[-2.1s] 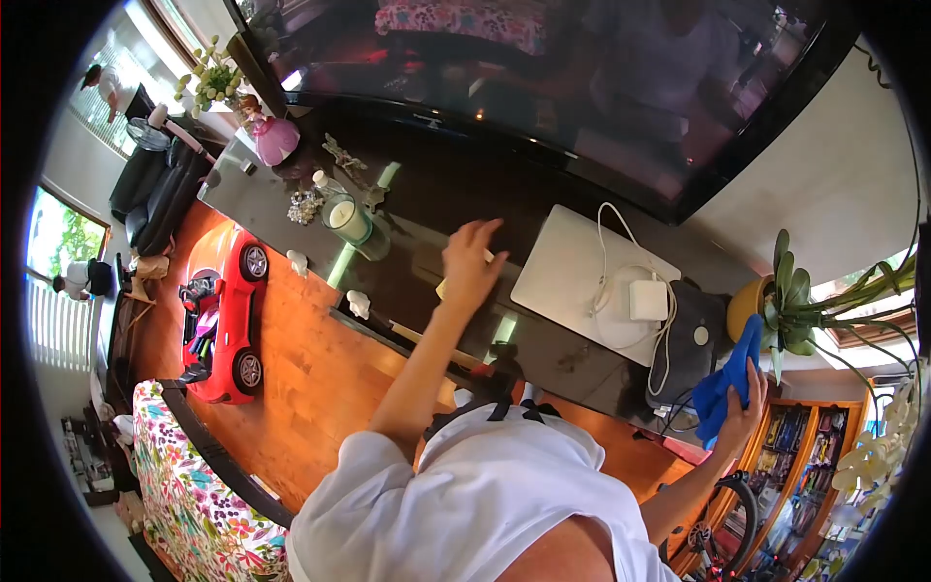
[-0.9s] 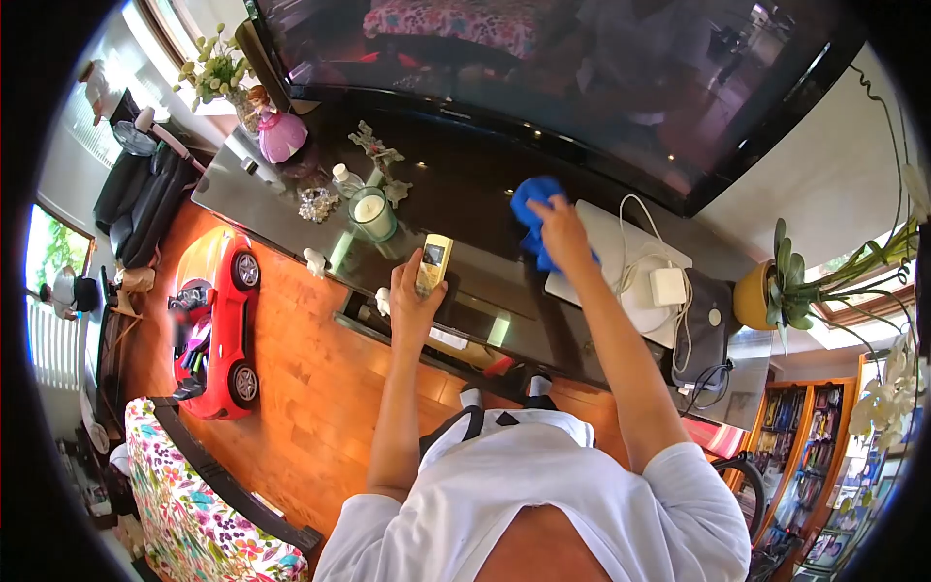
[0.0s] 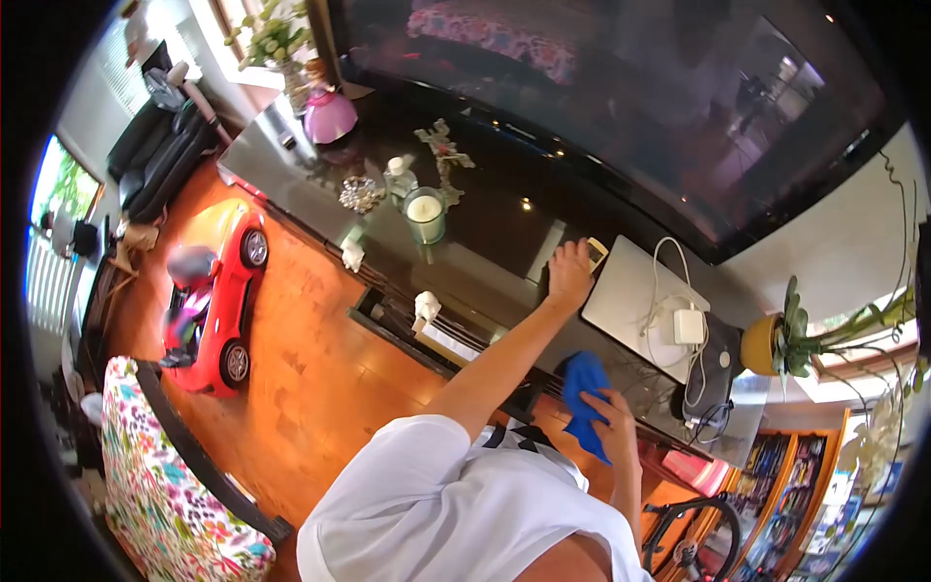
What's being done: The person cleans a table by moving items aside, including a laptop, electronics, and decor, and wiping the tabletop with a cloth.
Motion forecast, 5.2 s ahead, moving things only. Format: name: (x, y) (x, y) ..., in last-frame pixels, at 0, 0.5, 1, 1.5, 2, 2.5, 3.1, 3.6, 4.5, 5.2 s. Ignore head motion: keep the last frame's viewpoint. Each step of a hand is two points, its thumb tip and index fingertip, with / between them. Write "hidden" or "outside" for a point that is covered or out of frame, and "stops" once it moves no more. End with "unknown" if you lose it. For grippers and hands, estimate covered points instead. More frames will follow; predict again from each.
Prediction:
blue cleaning cloth: (585, 402) (640, 393) (540, 352) (516, 334) (401, 281) (438, 300) (551, 364) stops
small white figurine: (426, 308) (426, 308) (430, 307) (426, 305) (353, 296) (363, 298) (460, 324) (456, 328) (449, 335) (456, 321)
left hand: (588, 275)/(580, 238) (575, 308)/(575, 275) (429, 307)/(432, 294) (420, 307)/(424, 291) (341, 299)/(342, 279) (354, 303)/(353, 283) (457, 329)/(461, 313) (457, 337)/(463, 316) (449, 343)/(454, 329) (454, 325)/(465, 311)
right hand: (597, 424)/(586, 396) (632, 411)/(634, 383) (535, 376)/(525, 348) (513, 358)/(510, 327) (389, 293)/(380, 271) (431, 321)/(422, 296) (545, 388)/(544, 360) stops

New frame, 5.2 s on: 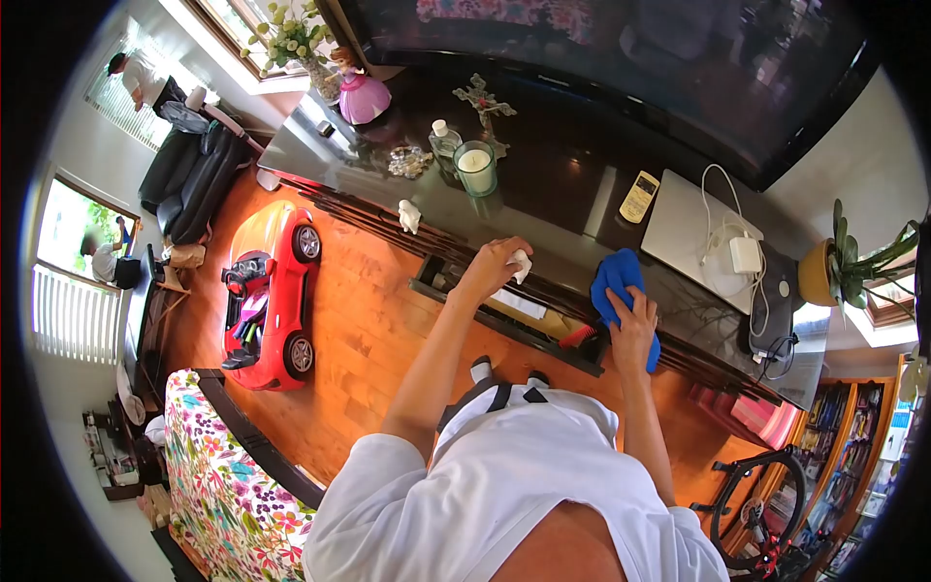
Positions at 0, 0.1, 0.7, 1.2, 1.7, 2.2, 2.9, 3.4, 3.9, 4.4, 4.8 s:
blue cleaning cloth: (621, 298) (621, 299) (619, 297) (617, 295) (659, 251) (556, 169) (555, 171) (558, 170) (537, 139) (476, 109) (424, 96)
ornate metal crucifix: (484, 112) (484, 112) (484, 112) (484, 112) (484, 112) (484, 112) (498, 110) (495, 90) (464, 77) (413, 76) (374, 80)
left hand: (518, 267)/(528, 251) (516, 268)/(528, 251) (512, 269)/(524, 242) (443, 248)/(438, 217) (358, 173)/(352, 152) (450, 121)/(455, 93) (483, 98)/(490, 91) (478, 71)/(481, 75) (445, 62)/(449, 65) (395, 67)/(398, 69) (357, 73)/(359, 72)
right hand: (615, 325)/(613, 293) (616, 325)/(613, 292) (615, 325)/(611, 293) (622, 319)/(616, 289) (668, 253)/(700, 221) (563, 188)/(561, 140) (555, 185)/(549, 156) (554, 189)/(548, 162) (538, 157)/(525, 136) (484, 120)/(461, 111) (409, 101)/(397, 98)

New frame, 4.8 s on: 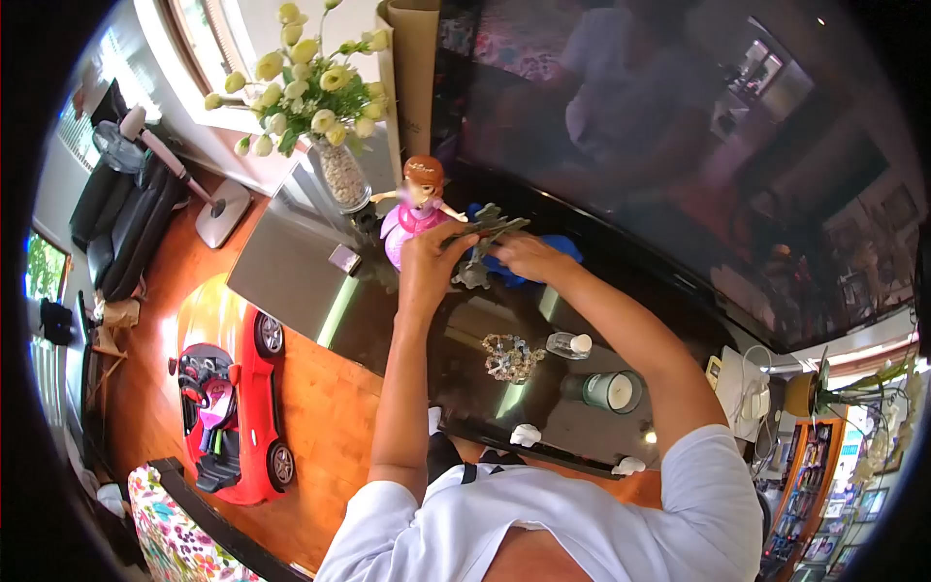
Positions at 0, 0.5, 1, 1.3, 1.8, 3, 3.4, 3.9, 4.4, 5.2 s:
blue cleaning cloth: (527, 258) (589, 272) (682, 342) (679, 370) (690, 396) (732, 480) stops
ornate metal crucifix: (483, 242) (513, 246) (574, 251) (600, 257) (642, 268) (672, 328) (667, 329) (667, 329) (665, 325) (671, 316)
left hand: (471, 237)/(466, 228) (506, 242)/(498, 231) (559, 242)/(559, 236) (583, 243)/(585, 244) (616, 251)/(619, 253) (655, 322)/(674, 279) (648, 303)/(669, 272) (645, 292)/(664, 271) (645, 295)/(665, 268) (665, 287)/(691, 263)
right hand: (502, 259)/(479, 246) (580, 282)/(568, 255) (664, 351)/(664, 323) (661, 381)/(658, 355) (671, 382)/(678, 359) (721, 381)/(743, 364) (710, 388)/(736, 375) (709, 390)/(735, 380) (702, 384)/(732, 375) (680, 389)/(714, 375)

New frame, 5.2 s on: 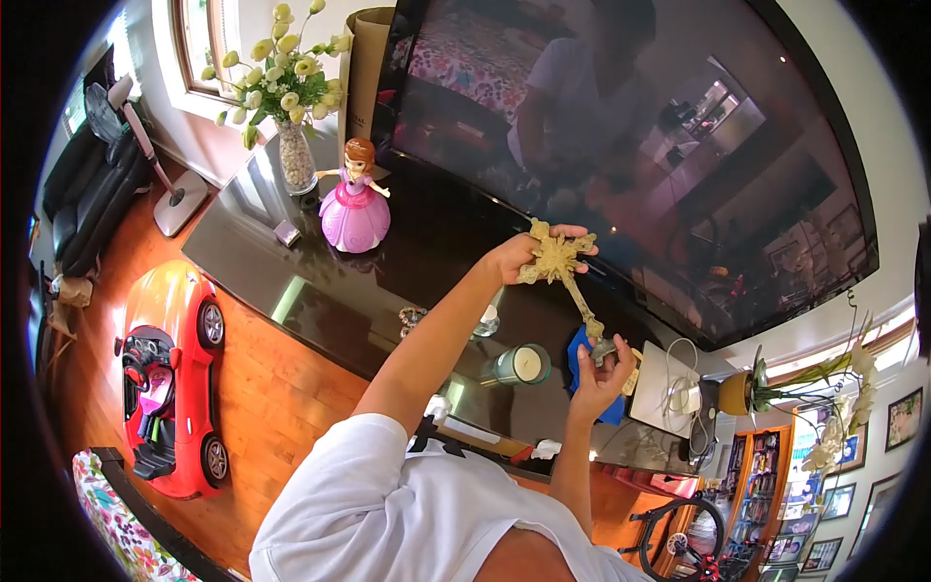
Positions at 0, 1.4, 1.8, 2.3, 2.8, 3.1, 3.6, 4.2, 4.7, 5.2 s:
ornate metal crucifix: (569, 282) (550, 268) (563, 261) (576, 265) (570, 259) (559, 263) (545, 274) (542, 276) stops
left hand: (559, 252)/(584, 232) (545, 235)/(568, 216) (554, 236)/(567, 230) (559, 243)/(562, 233) (557, 243)/(558, 235) (548, 245)/(550, 238) (539, 259)/(545, 250) stops
right hand: (583, 352)/(617, 338) (580, 336)/(611, 316) (601, 317)/(602, 302) (591, 313)/(582, 304) (576, 312)/(571, 303) (561, 314)/(559, 302) (538, 321)/(537, 306) stops

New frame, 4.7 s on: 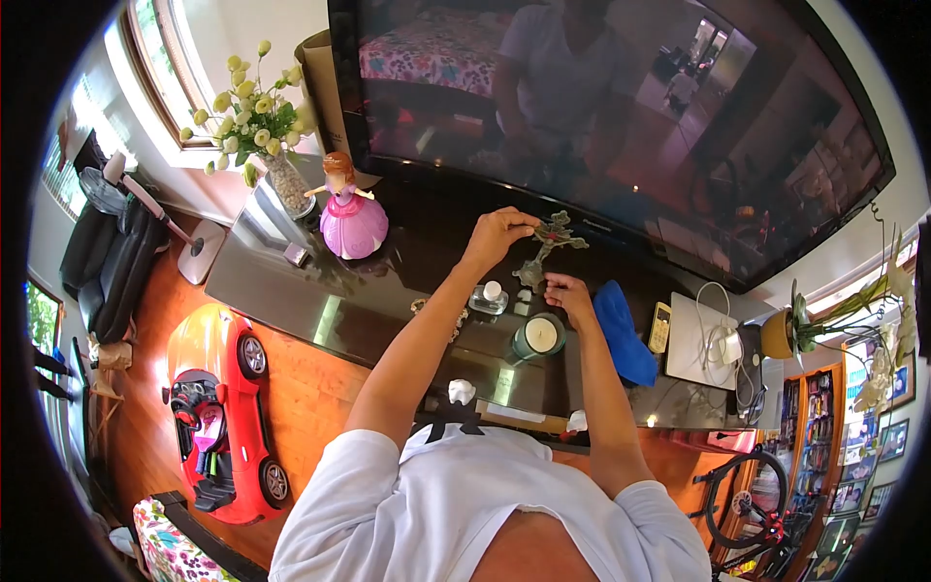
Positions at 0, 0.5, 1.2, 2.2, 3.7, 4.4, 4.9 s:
blue cleaning cloth: (623, 336) (623, 336) (623, 336) (622, 324) (568, 290) (548, 287) (612, 331)
left hand: (530, 231)/(536, 221) (527, 229)/(534, 218) (525, 223)/(531, 213) (517, 268)/(510, 232) (544, 363)/(549, 309) (543, 361)/(547, 317) (549, 357)/(552, 307)
right hand: (547, 289)/(545, 276) (546, 292)/(544, 272) (544, 294)/(541, 270) (607, 317)/(612, 293) (579, 296)/(579, 275) (567, 287)/(557, 275) (579, 351)/(575, 331)

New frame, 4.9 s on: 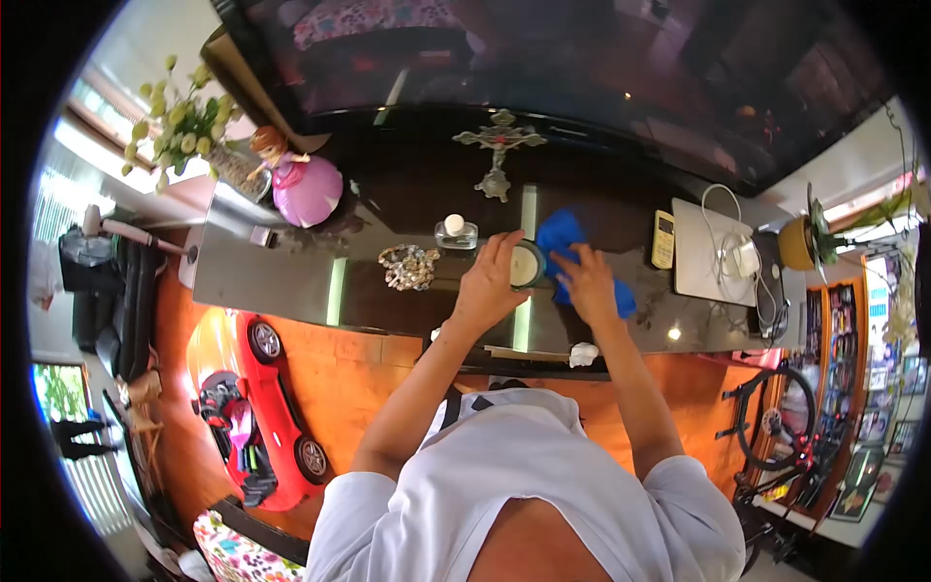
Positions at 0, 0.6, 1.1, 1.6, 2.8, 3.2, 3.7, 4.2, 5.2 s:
blue cleaning cloth: (575, 259) (632, 282) (602, 297) (610, 305) (343, 541) outside hidden hidden hidden
candle in green glass jar: (522, 265) (571, 198) (586, 188) (581, 192) (581, 192) (581, 192) hidden hidden hidden
left hand: (529, 290)/(521, 232) (580, 223)/(572, 168) (590, 217)/(582, 163) (469, 262)/(464, 219) (454, 553)/(468, 542) outside outside outside outside
right hand: (569, 276)/(560, 254) (609, 294)/(611, 271) (580, 314)/(564, 298) (604, 321)/(587, 312) (338, 377)/(334, 330) (550, 561)/(556, 544) outside outside outside

